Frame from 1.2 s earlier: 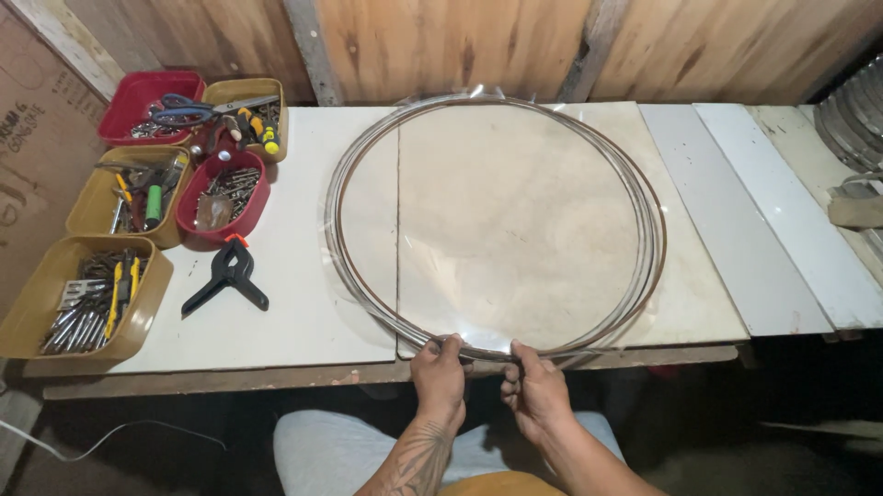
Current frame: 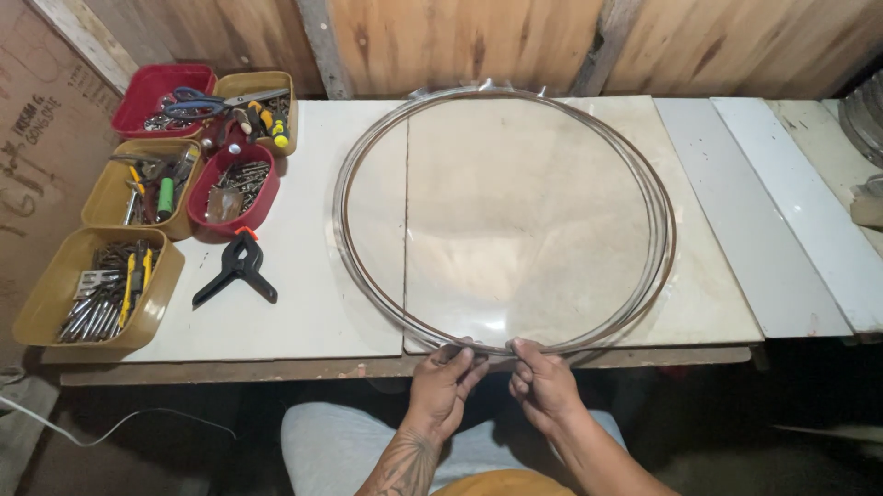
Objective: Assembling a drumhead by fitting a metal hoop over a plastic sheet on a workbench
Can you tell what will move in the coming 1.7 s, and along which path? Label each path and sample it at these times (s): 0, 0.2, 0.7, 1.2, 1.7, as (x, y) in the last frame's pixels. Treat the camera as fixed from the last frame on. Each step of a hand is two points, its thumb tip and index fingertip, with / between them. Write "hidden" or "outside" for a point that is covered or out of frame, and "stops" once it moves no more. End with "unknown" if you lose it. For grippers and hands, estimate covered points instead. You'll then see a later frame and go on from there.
right hand: (514, 340)/(517, 352) (512, 340)/(515, 352) (511, 340)/(506, 356) (529, 350)/(531, 366) (499, 365)/(500, 340)

